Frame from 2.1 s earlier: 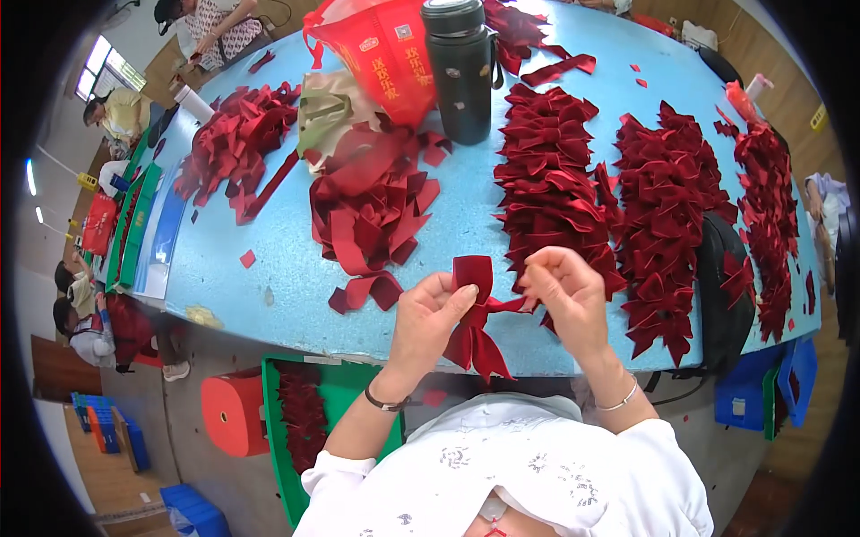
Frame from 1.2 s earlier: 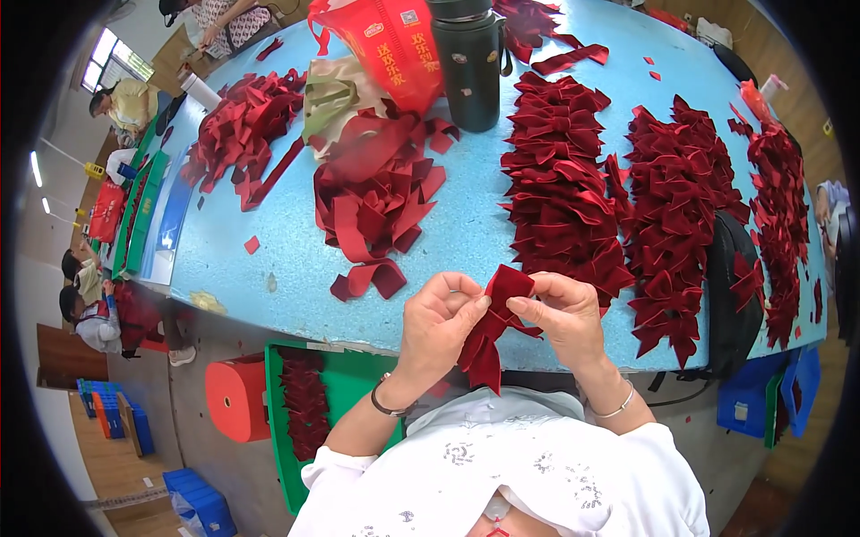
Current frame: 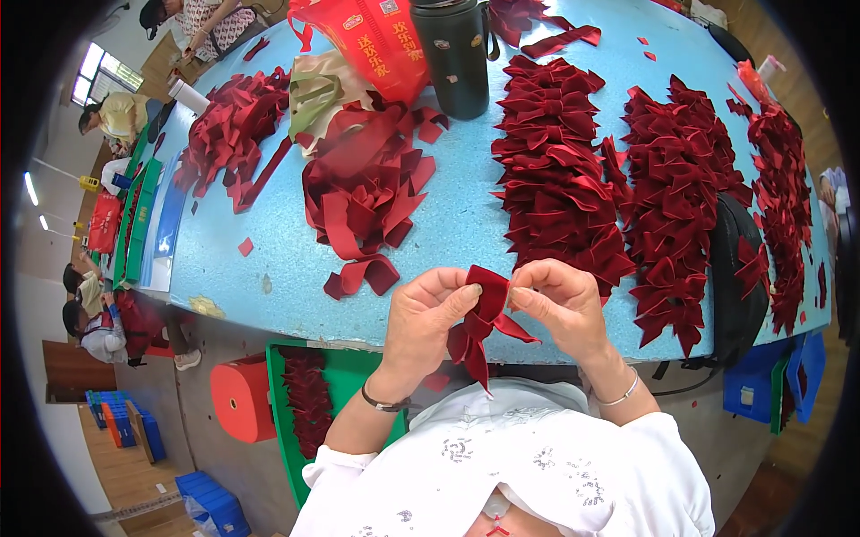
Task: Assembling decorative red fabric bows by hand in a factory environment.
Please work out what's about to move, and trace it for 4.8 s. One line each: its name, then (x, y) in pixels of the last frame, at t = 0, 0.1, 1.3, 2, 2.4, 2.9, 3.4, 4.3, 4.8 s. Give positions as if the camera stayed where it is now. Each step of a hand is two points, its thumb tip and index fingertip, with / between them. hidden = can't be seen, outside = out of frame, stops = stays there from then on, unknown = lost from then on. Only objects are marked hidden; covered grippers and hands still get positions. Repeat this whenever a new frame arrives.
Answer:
dark red velvet ribbon bow: (480, 321) (481, 322) (480, 322) (485, 326) (484, 326) (489, 324) (489, 329) (492, 340) (500, 336)
left hand: (473, 290)/(478, 281) (474, 290)/(479, 281) (472, 291)/(476, 282) (473, 296)/(482, 288) (474, 289)/(479, 281) (493, 301)/(479, 264) (493, 315)/(473, 266) (500, 324)/(484, 275) (506, 332)/(505, 304)
right hand: (516, 295)/(515, 294) (517, 295)/(515, 292) (509, 310)/(510, 306) (521, 310)/(514, 312) (525, 307)/(517, 309) (515, 290)/(517, 291) (535, 270)/(534, 267) (514, 303)/(516, 300) (519, 291)/(517, 296)

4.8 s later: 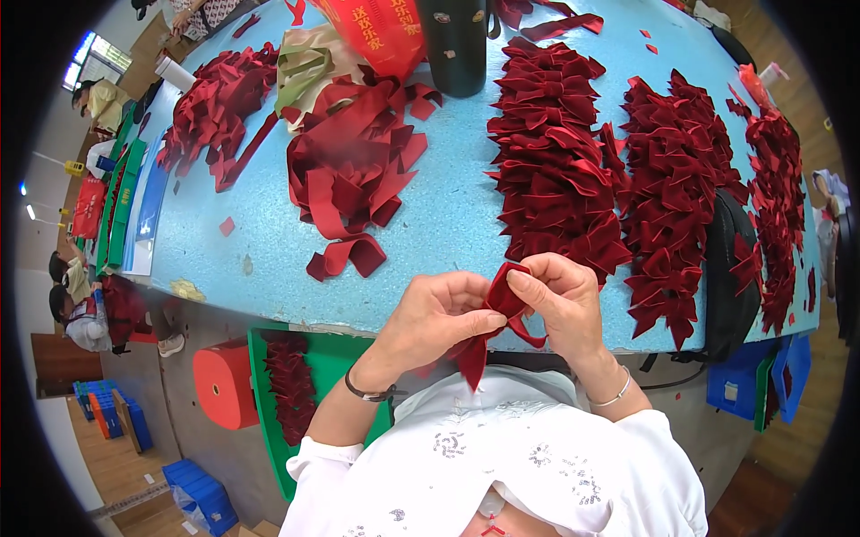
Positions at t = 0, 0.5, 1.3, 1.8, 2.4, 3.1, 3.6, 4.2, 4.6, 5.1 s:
dark red velvet ribbon bow: (494, 322) (496, 317) (496, 323) (478, 330) (476, 339) (500, 306) (500, 310) stops
left hand: (501, 318)/(500, 288) (498, 328)/(497, 319) (499, 305)/(498, 309) (495, 294)/(498, 303) (493, 322)/(487, 322) (496, 312)/(501, 298) (495, 307)/(498, 295) (486, 301)/(497, 294) (496, 299)/(502, 281) (492, 302)/(501, 284)
right hand: (516, 274)/(513, 280) (496, 287)/(499, 280) (513, 285)/(517, 286) (503, 279)/(506, 278) (497, 265)/(493, 273) (524, 278)/(521, 275) (534, 259)/(528, 263) (516, 300)/(511, 284) (509, 304)/(500, 277) (516, 307)/(500, 280)

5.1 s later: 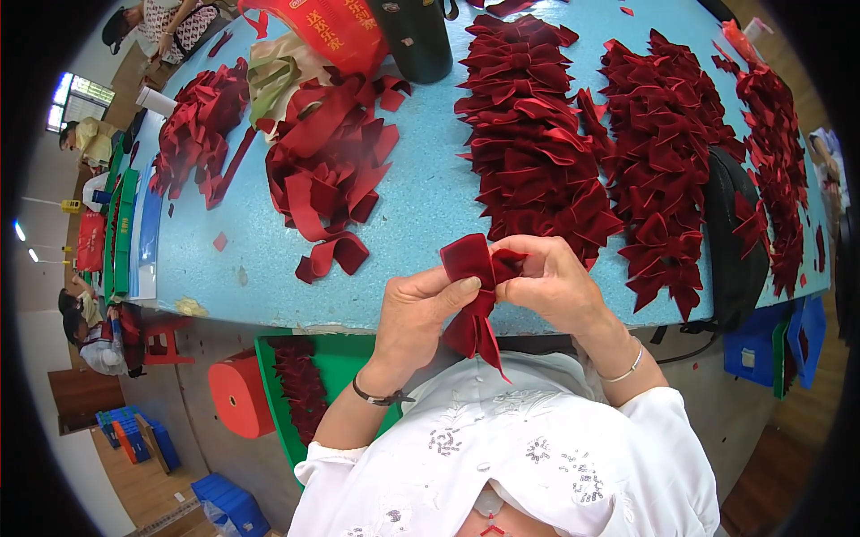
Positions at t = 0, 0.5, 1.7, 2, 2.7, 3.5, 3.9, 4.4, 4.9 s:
dark red velvet ribbon bow: (481, 298) (476, 282) (467, 272) (476, 275) (467, 283) (468, 289) (469, 297) (474, 309) (484, 284)
left hand: (472, 287)/(481, 268) (477, 281)/(483, 259) (448, 262)/(449, 247) (451, 265)/(454, 252) (441, 264)/(448, 261) (441, 266)/(449, 270) (447, 267)/(454, 270) (470, 276)/(475, 272) (465, 271)/(473, 256)
right hand: (501, 290)/(481, 264) (495, 266)/(486, 244) (497, 283)/(493, 274) (497, 290)/(498, 276) (497, 288)/(494, 277) (501, 284)/(497, 287) (495, 276)/(492, 289) (489, 295)/(488, 292) (509, 261)/(501, 243)

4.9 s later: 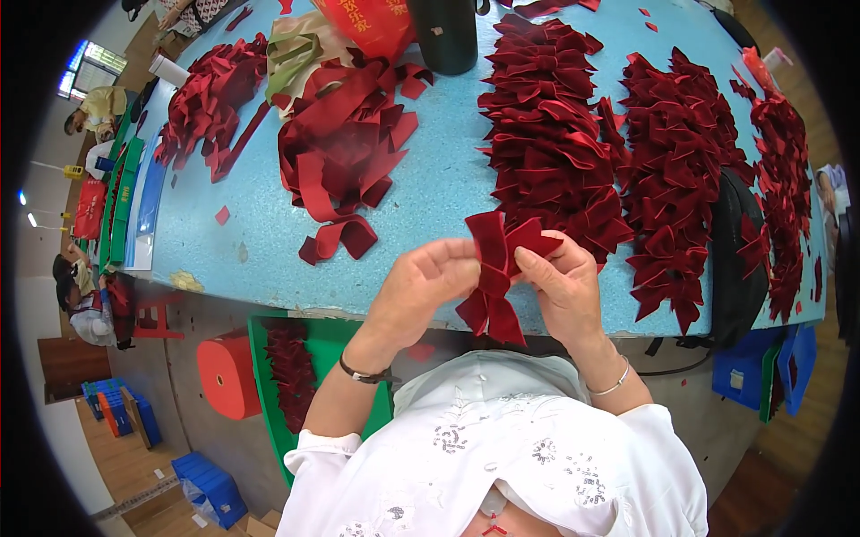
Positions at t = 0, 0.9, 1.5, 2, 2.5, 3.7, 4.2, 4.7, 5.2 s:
dark red velvet ribbon bow: (494, 279) (495, 271) (499, 266) (503, 259) (501, 250) (501, 257) (491, 264) (485, 267) (491, 260)
left hand: (477, 264)/(485, 250) (455, 262)/(460, 251) (446, 239)/(455, 243) (467, 230)/(474, 230) (480, 259)/(478, 238) (475, 268)/(442, 238) (465, 265)/(461, 259) (464, 264)/(460, 263) (440, 249)/(442, 250)
right hand: (522, 258)/(515, 240) (510, 269)/(512, 252) (513, 264)/(516, 246) (522, 252)/(521, 242) (521, 240)/(514, 239) (521, 254)/(514, 247) (512, 263)/(514, 252) (502, 269)/(507, 257) (511, 264)/(512, 253)

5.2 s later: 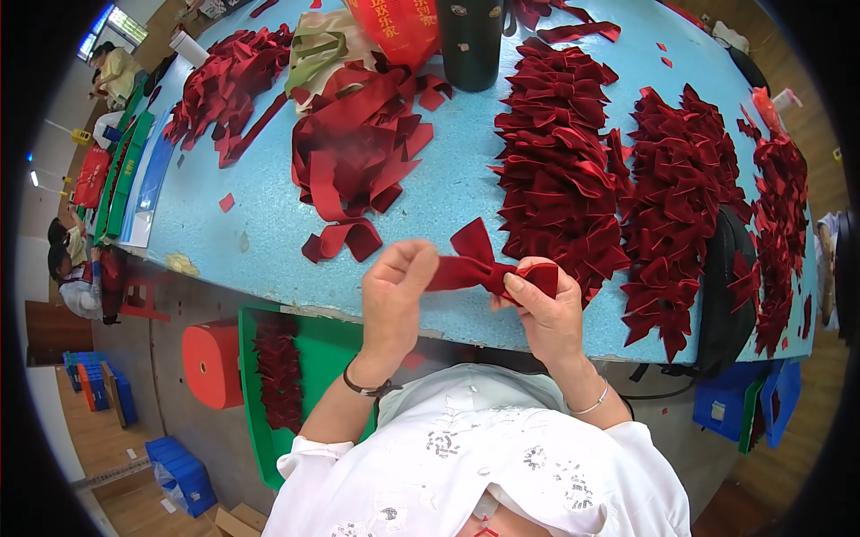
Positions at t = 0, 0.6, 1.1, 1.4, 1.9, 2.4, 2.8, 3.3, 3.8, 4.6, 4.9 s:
dark red velvet ribbon bow: (492, 275) (479, 286) (479, 294) (477, 293) (474, 301) (483, 293) (479, 298) (478, 299) (477, 307) (478, 284) (483, 285)
left hand: (444, 260)/(445, 261) (454, 269)/(460, 261) (451, 285)/(461, 278) (453, 279)/(466, 277) (447, 271)/(462, 264) (474, 303)/(474, 305) (465, 291)/(469, 291) (471, 300)/(476, 298) (467, 301)/(476, 291) (454, 276)/(466, 271) (470, 284)/(471, 276)
right hand: (511, 281)/(512, 271) (509, 287)/(518, 268) (509, 299)/(517, 289) (515, 302)/(519, 295) (504, 308)/(511, 302) (509, 306)/(511, 305) (512, 299)/(508, 301) (498, 297)/(499, 290) (496, 295)/(501, 289) (508, 298)/(512, 281) (507, 296)/(508, 280)

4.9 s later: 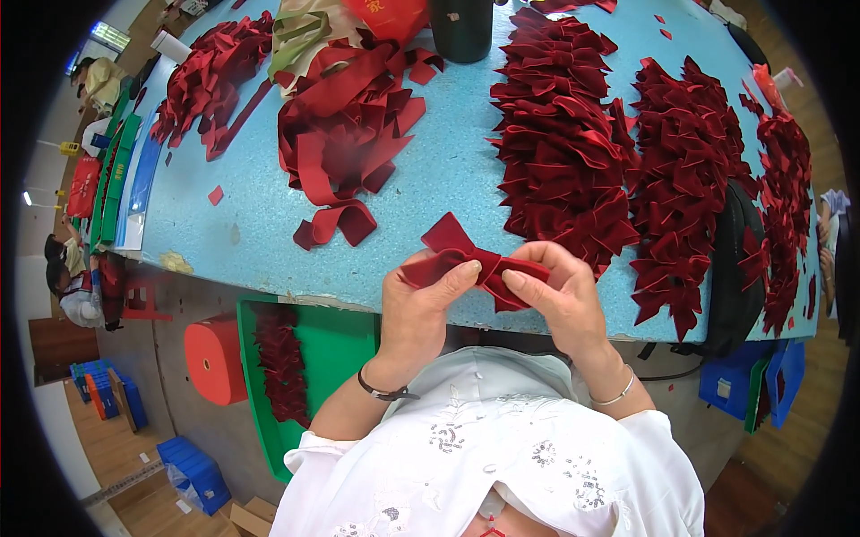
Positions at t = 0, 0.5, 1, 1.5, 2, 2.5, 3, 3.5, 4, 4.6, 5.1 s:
dark red velvet ribbon bow: (486, 266) (488, 263) (475, 253) (473, 251) (475, 253) (492, 263) (506, 271) (506, 266) (511, 273) stops
left hand: (472, 265)/(473, 256) (469, 262)/(468, 252) (453, 243)/(470, 244) (453, 244)/(470, 243) (452, 245)/(470, 242) (471, 257)/(487, 251) (459, 248)/(477, 245) (450, 241)/(457, 223) (467, 255)/(474, 229) (469, 264)/(480, 246) (463, 265)/(468, 240)
right hand: (513, 276)/(513, 259) (502, 285)/(503, 258) (508, 286)/(518, 246) (518, 272)/(522, 245) (518, 272)/(521, 242) (530, 249)/(529, 233) (544, 254)/(539, 247) stops

